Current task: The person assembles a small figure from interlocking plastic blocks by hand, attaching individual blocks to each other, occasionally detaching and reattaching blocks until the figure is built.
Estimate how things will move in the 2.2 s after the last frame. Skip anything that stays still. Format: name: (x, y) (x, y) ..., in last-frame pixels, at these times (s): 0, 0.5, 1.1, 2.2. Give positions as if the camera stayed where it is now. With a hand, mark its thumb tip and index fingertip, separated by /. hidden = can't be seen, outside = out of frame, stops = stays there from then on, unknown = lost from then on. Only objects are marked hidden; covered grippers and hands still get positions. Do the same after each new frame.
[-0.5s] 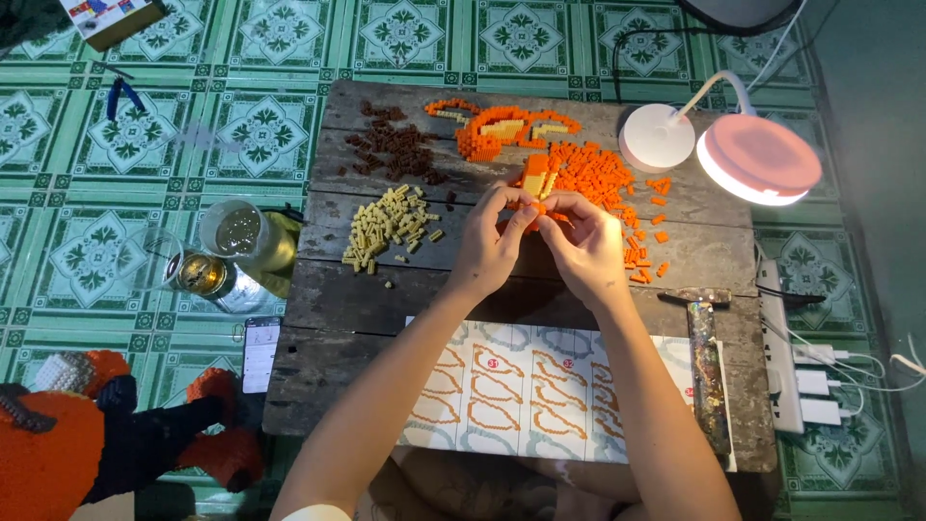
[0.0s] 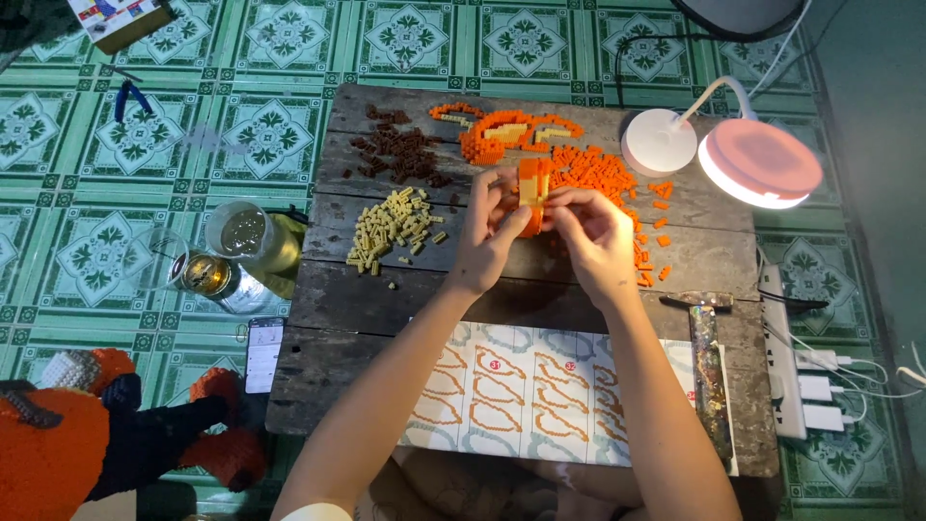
orange and yellow block assembly: (532, 194) (537, 216) (538, 225) (530, 211)
left hand: (527, 203)/(521, 176) (541, 217)/(548, 188) (543, 222)/(547, 197) (534, 206)/(533, 175)

